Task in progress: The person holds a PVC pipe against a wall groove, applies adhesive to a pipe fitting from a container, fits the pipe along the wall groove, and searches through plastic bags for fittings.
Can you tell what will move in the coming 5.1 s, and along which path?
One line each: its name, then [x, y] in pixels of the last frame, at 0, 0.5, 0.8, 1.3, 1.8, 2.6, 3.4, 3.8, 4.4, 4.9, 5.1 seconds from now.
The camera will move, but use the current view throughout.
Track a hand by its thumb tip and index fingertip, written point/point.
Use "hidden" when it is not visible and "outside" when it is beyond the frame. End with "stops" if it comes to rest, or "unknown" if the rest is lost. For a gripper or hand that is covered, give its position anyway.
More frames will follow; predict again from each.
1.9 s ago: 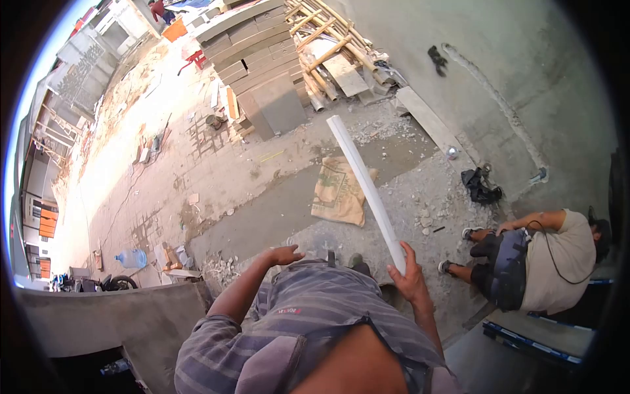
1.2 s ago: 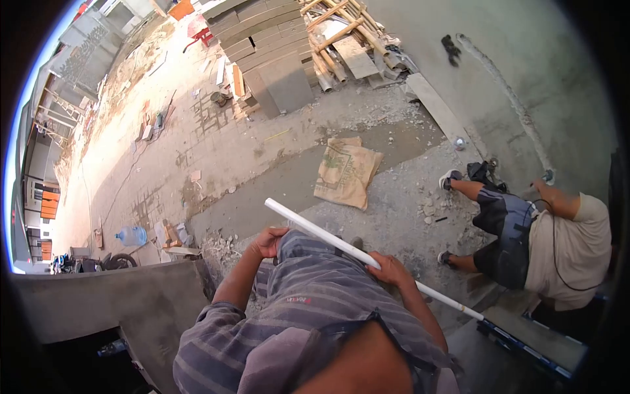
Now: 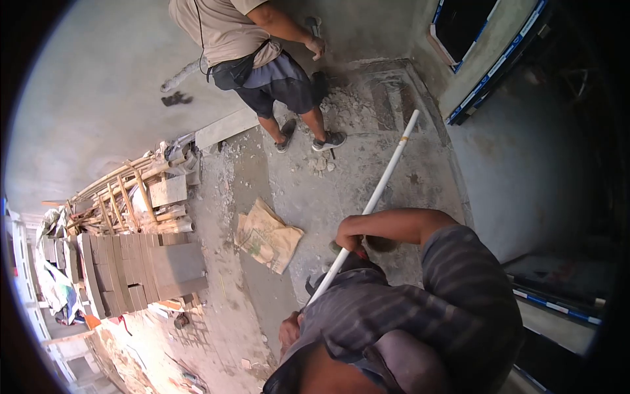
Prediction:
white PVC pipe: [363, 216] [377, 212] [364, 199] [367, 200] [373, 210] [383, 231] [380, 243] [390, 266] [390, 283] [390, 288] [386, 277]
left hand: [304, 313]/[299, 319] [307, 309]/[300, 315] [306, 306]/[301, 316] [304, 304]/[304, 313] [304, 303]/[303, 312] [298, 302]/[296, 308] [295, 304]/[292, 312] [291, 306]/[288, 310] [289, 310]/[286, 313] [287, 312]/[283, 315] [286, 307]/[287, 314]
right hand: [355, 249]/[355, 247] [369, 245]/[367, 243] [354, 232]/[353, 229] [359, 224]/[360, 222] [362, 229]/[361, 226] [388, 248]/[390, 246] [376, 263]/[372, 251] [386, 277]/[388, 270] [384, 290]/[390, 284] [385, 298]/[390, 291] [373, 283]/[378, 280]

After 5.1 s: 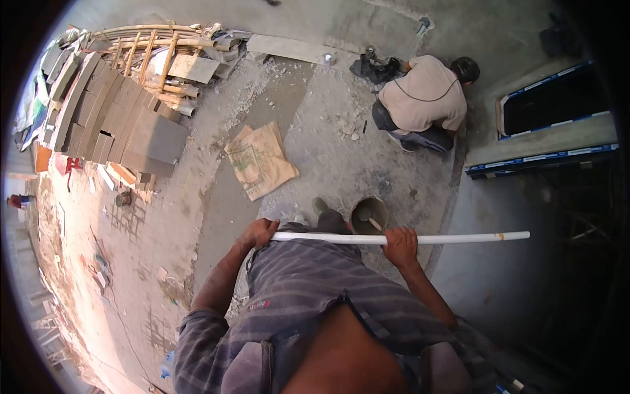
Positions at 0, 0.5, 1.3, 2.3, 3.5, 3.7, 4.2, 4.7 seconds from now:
white PVC pipe: [399, 239] [387, 260] [385, 141] [318, 10] [303, 18] [296, 25] [292, 41] [290, 41]
left hand: [279, 222]/[271, 232] [276, 217]/[268, 222] [282, 111]/[271, 105] outside [316, 20]/[307, 20] [312, 27]/[301, 28] [299, 41]/[296, 41] [295, 40]/[291, 41]
right hand: [384, 240]/[391, 239] [379, 269]/[386, 268] [381, 141]/[389, 139] [322, 13]/[324, 14] [350, 45]/[355, 50] [351, 52]/[357, 56] [341, 54]/[344, 54] [330, 58]/[330, 58]

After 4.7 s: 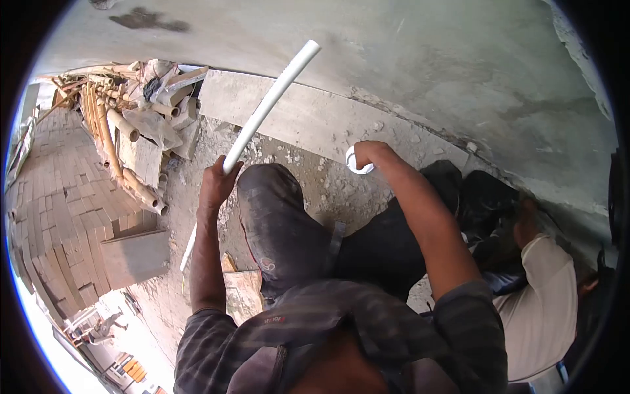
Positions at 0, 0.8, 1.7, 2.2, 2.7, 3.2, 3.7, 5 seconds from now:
white PVC pipe: [225, 172] [251, 144] [320, 112] [334, 115] [336, 113] [334, 116] [330, 128] [338, 130]
small black plastic bag: [442, 179] [442, 179] [442, 179] [442, 179] [429, 183] [404, 153] stops
left hand: [240, 163]/[229, 168] [273, 142]/[269, 139] [343, 128]/[338, 116] [347, 127]/[346, 120] [348, 125]/[351, 117] [347, 129]/[354, 118] [346, 135]/[360, 125] [362, 176]/[361, 143]
right hand: [361, 169]/[364, 160] [378, 158]/[381, 152] [361, 168]/[358, 156] [401, 181]/[400, 173] [432, 163]/[433, 155] [436, 156]/[437, 153] [369, 172]/[374, 157] [359, 175]/[362, 164]

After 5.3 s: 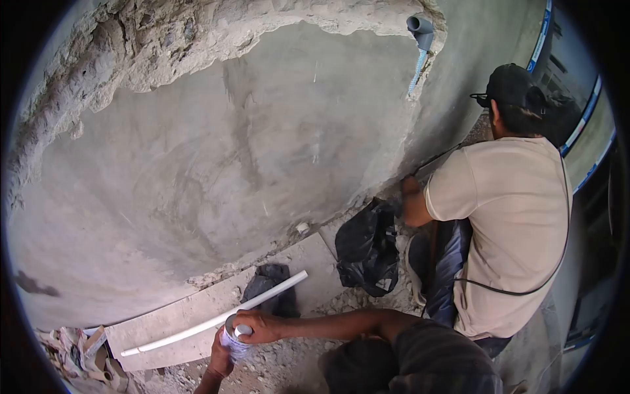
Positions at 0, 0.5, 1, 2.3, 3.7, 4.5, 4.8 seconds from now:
white PVC pipe: [217, 320] [217, 320] [217, 320] [217, 320] [217, 320] [206, 321] [204, 315]
PVC adhesive can: [235, 340] [237, 350] [222, 332] [243, 341] [239, 332] [244, 329] [244, 329]
white cap with applicator brush: [242, 331] hidden hidden [248, 340] [243, 337] [259, 311] [256, 303]
left hand: [215, 341]/[230, 323] [214, 336]/[235, 328] [200, 324]/[216, 313] [227, 333]/[232, 330] [254, 344]/[227, 322] [194, 336]/[189, 319] [185, 334]/[182, 320]
right hand: [243, 338]/[235, 329] [234, 345]/[240, 328] [231, 331]/[240, 326] [250, 349]/[224, 329] [245, 341]/[236, 338] [256, 316]/[252, 309] [257, 308]/[251, 299]

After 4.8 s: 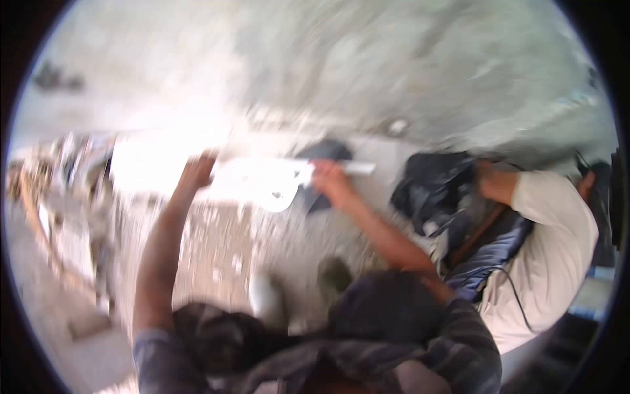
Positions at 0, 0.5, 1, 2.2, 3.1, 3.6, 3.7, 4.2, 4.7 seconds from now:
white PVC pipe: [234, 165] [242, 174] [245, 175] [246, 176] [248, 176] [249, 175] [247, 175] [249, 175] [236, 173]
white cap with applicator brush: [306, 175] [550, 84] hidden hidden hidden hidden hidden hidden [427, 144]
left hand: [207, 175]/[212, 159] [177, 165]/[178, 168] [168, 158]/[168, 158] [170, 158]/[166, 153] [169, 158]/[165, 149] [168, 158]/[164, 150] [168, 158]/[165, 151] [171, 156]/[168, 150] [215, 165]/[222, 149]
right hand: [311, 179]/[307, 167] [544, 109]/[565, 68] unknown

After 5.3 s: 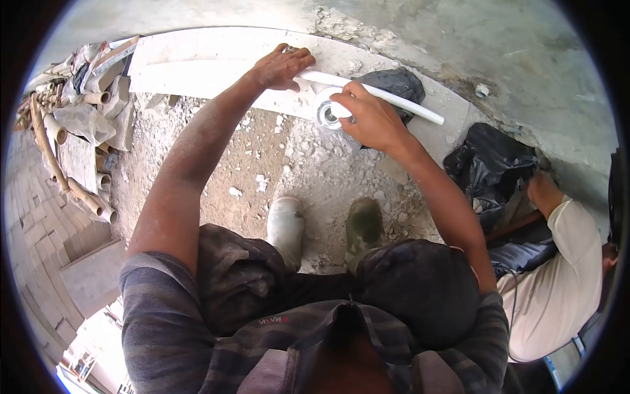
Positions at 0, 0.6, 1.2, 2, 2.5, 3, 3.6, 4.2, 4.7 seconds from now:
white PVC pipe: [293, 73] [294, 73] [305, 72] [309, 66] [310, 63] [311, 64] [312, 60] [310, 61] [295, 59]
white cap with applicator brush: [341, 107] [378, 97] [470, 144] [466, 136] [464, 139] [461, 137] [460, 143] [462, 139] [427, 118]
left hand: [296, 86]/[312, 62] [308, 81]/[316, 68] [308, 81]/[318, 66] [311, 72]/[318, 63] [310, 71]/[321, 60] [314, 65]/[325, 56] [308, 62]/[323, 56] stops
right hand: [346, 119]/[341, 102] [375, 111]/[376, 88] [468, 143]/[472, 136] [460, 136]/[469, 132] [455, 140]/[466, 133] [453, 140]/[466, 134] [448, 142]/[462, 137] [455, 142]/[469, 136] [423, 129]/[434, 110]

